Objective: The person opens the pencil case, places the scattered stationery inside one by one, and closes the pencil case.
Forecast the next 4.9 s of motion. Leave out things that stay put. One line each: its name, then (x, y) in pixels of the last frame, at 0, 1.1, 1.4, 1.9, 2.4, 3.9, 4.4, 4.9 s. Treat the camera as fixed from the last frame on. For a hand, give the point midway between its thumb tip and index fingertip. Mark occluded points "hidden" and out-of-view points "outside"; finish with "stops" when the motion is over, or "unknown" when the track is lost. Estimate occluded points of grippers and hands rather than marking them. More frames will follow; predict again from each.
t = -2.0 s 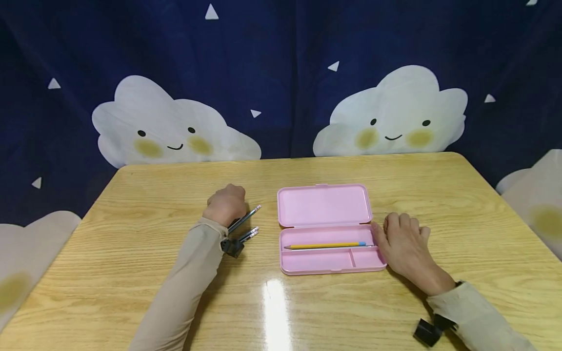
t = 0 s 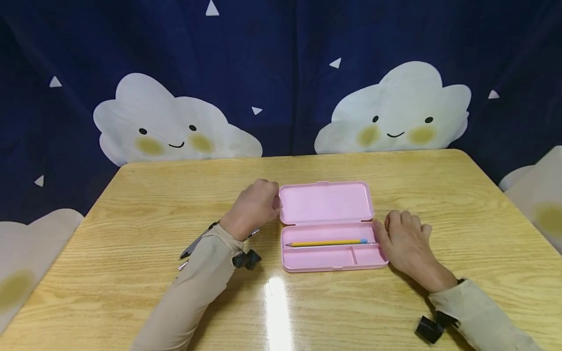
left hand: (275, 205) (296, 219) (300, 225) (312, 232) (335, 245) (377, 252) (372, 253) (369, 255)

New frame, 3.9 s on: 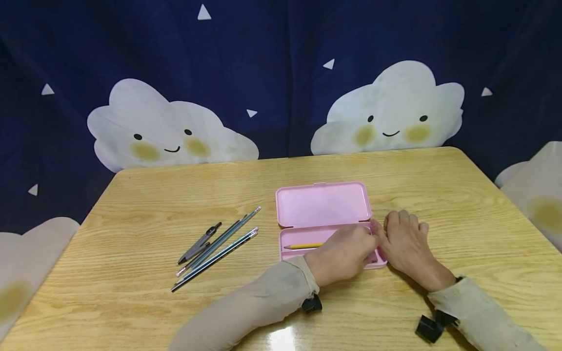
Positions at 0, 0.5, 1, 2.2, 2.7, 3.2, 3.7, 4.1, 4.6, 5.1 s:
left hand: (375, 252) (370, 253) (367, 255) (367, 241) (329, 237) (282, 212) (245, 211) (219, 223) (210, 238) (209, 236)

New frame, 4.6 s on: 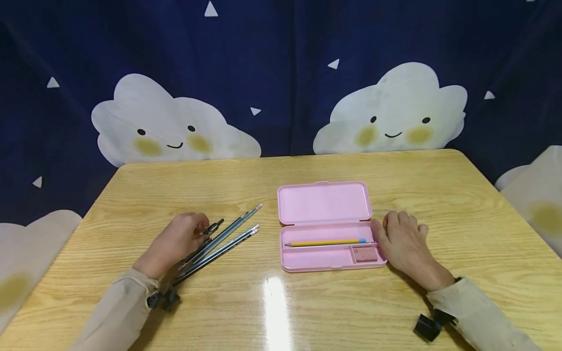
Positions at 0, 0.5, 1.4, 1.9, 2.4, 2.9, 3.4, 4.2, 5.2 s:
gray drawing compass: (209, 232) (207, 230) (211, 226) (219, 223) (242, 221) (265, 222) (282, 221) (303, 231) (332, 246)
left hand: (212, 234) (210, 233) (211, 231) (218, 229) (239, 230) (261, 230) (275, 230) (298, 237) (323, 250)

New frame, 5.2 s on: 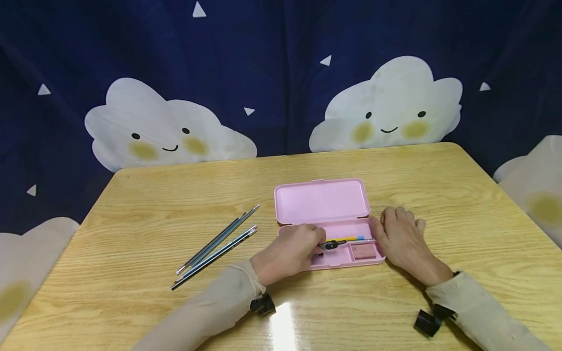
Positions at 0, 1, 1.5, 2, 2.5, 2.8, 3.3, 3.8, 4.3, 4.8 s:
left hand: (321, 249) (329, 254) (331, 256) (330, 255) (330, 256) (329, 256) (328, 256) (326, 256) stops

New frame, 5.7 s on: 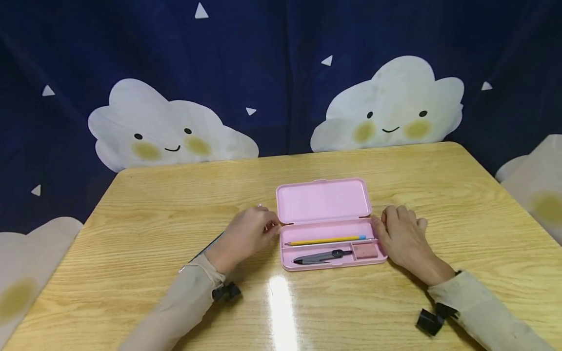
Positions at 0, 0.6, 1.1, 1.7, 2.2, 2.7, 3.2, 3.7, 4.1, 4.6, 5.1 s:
dark blue pencil with silver end: (217, 258) (217, 258) (240, 243) (238, 248) (239, 247) (245, 244) (268, 237) (296, 233) (307, 231) (323, 232) (339, 234)
left hand: (280, 228) (245, 239) (237, 250) (230, 254) (232, 253) (237, 251) (260, 244) (287, 235) (297, 233) (312, 234) (327, 236)

